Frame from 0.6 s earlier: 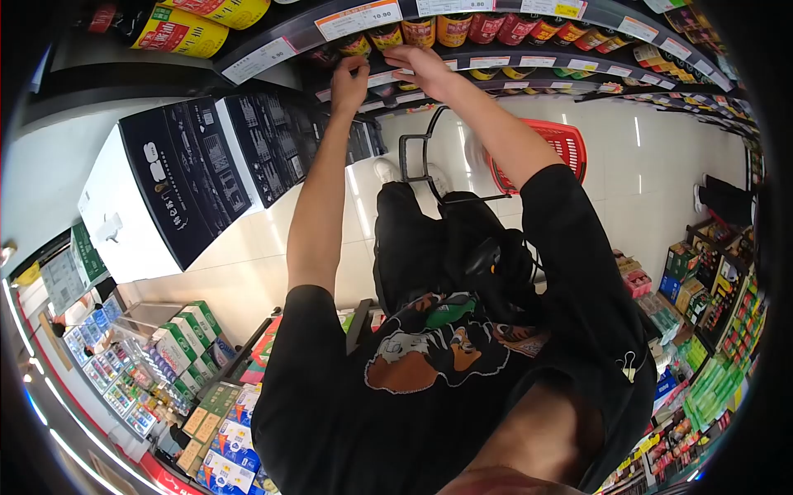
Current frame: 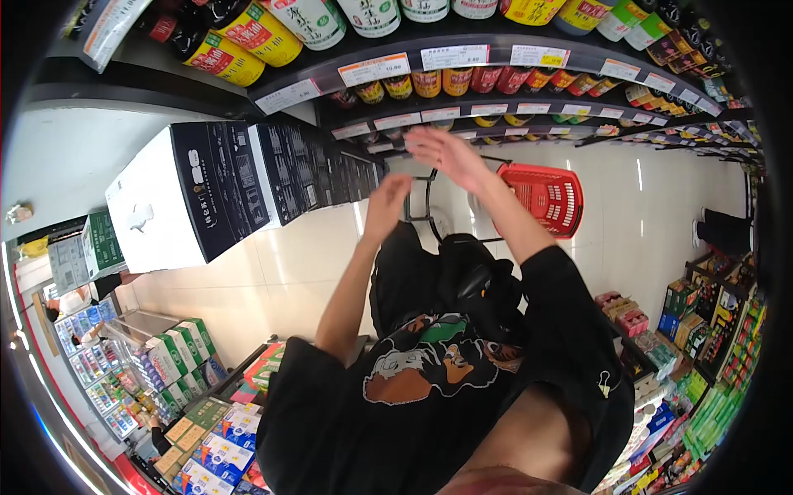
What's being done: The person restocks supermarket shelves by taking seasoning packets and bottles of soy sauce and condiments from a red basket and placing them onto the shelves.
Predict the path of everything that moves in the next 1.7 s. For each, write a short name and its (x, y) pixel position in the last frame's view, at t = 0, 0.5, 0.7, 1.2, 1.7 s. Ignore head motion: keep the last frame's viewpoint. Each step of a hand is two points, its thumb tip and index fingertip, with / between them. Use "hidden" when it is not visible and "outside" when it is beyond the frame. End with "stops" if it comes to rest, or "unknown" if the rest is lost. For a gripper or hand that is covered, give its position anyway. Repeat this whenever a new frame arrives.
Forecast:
left hand: (406, 184)/(408, 179) (454, 261)/(454, 252) (454, 299)/(454, 284) (454, 398)/(464, 358) (515, 381)/(527, 350)
right hand: (432, 129)/(413, 131) (488, 215)/(469, 212) (490, 262)/(477, 260) (470, 408)/(490, 375) (543, 402)/(556, 392)

